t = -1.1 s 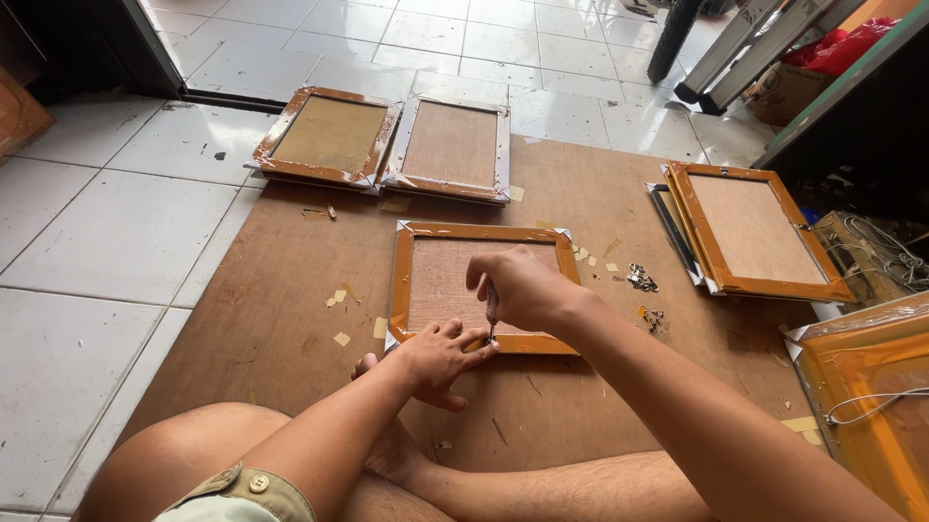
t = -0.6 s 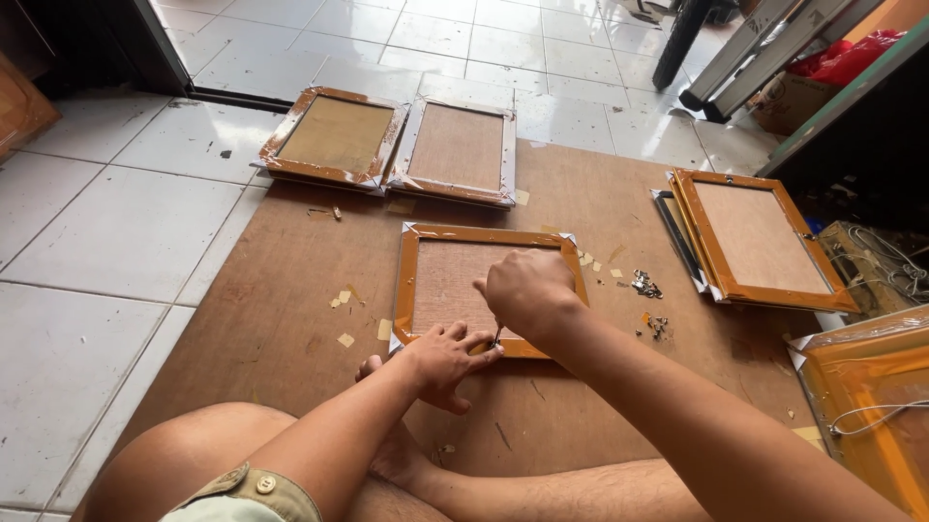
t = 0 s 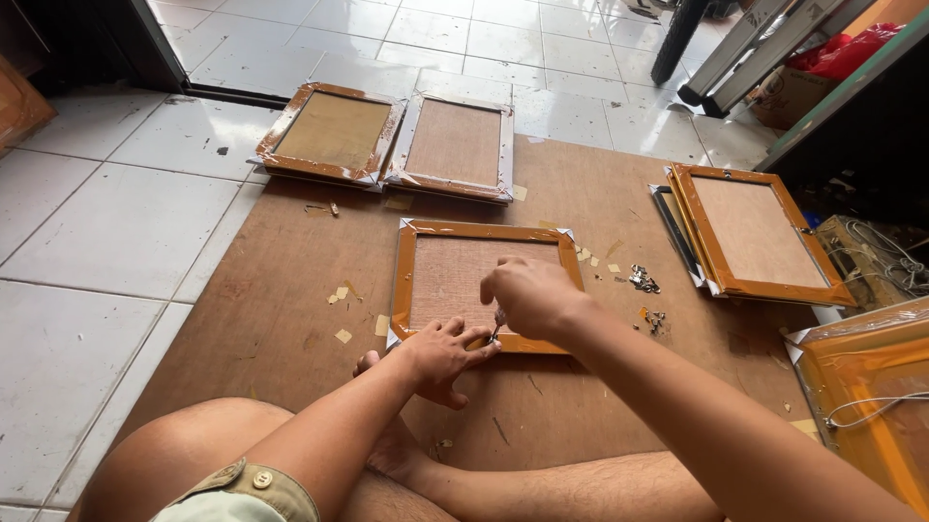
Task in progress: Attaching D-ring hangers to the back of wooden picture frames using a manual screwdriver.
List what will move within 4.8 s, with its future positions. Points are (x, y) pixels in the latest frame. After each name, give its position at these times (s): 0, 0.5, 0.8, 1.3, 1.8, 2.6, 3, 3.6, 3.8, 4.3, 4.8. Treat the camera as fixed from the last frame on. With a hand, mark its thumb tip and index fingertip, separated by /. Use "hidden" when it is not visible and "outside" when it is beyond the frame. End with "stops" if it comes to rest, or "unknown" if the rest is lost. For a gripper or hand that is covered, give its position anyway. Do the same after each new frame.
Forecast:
right hand: (501, 320)/(492, 309) (502, 308)/(515, 297) (506, 311)/(503, 308) (486, 279)/(516, 312) (503, 308)/(502, 315) (504, 304)/(509, 303) (504, 341)/(467, 256) (506, 307)/(510, 305) (506, 301)/(505, 318) (509, 284)/(530, 299) (508, 317)/(501, 316)

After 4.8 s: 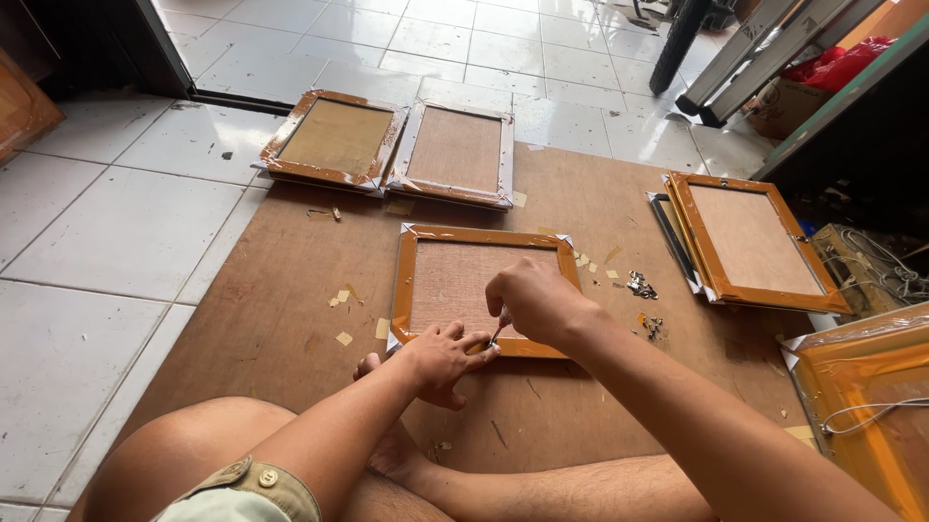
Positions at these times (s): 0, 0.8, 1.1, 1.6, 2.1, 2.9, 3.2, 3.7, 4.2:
red-handled screwdriver: (505, 316) (582, 293) (510, 330) (496, 339) (528, 308) (725, 246) (723, 297) (676, 320) (692, 318)
left hand: (460, 404)/(496, 350) (466, 411)/(498, 354) (453, 417)/(497, 358) (465, 416)/(494, 355) (471, 414)/(498, 349) (472, 416)/(501, 351) (484, 410)/(499, 354) (481, 401)/(496, 356) (480, 399)/(495, 356)
right hand: (507, 320)/(501, 319) (554, 317)/(559, 297) (495, 341)/(497, 340) (496, 345)/(497, 344) (507, 307)/(507, 310) (677, 237)/(667, 240) (688, 298)/(692, 309) (656, 328)/(663, 338) (667, 323)/(678, 341)

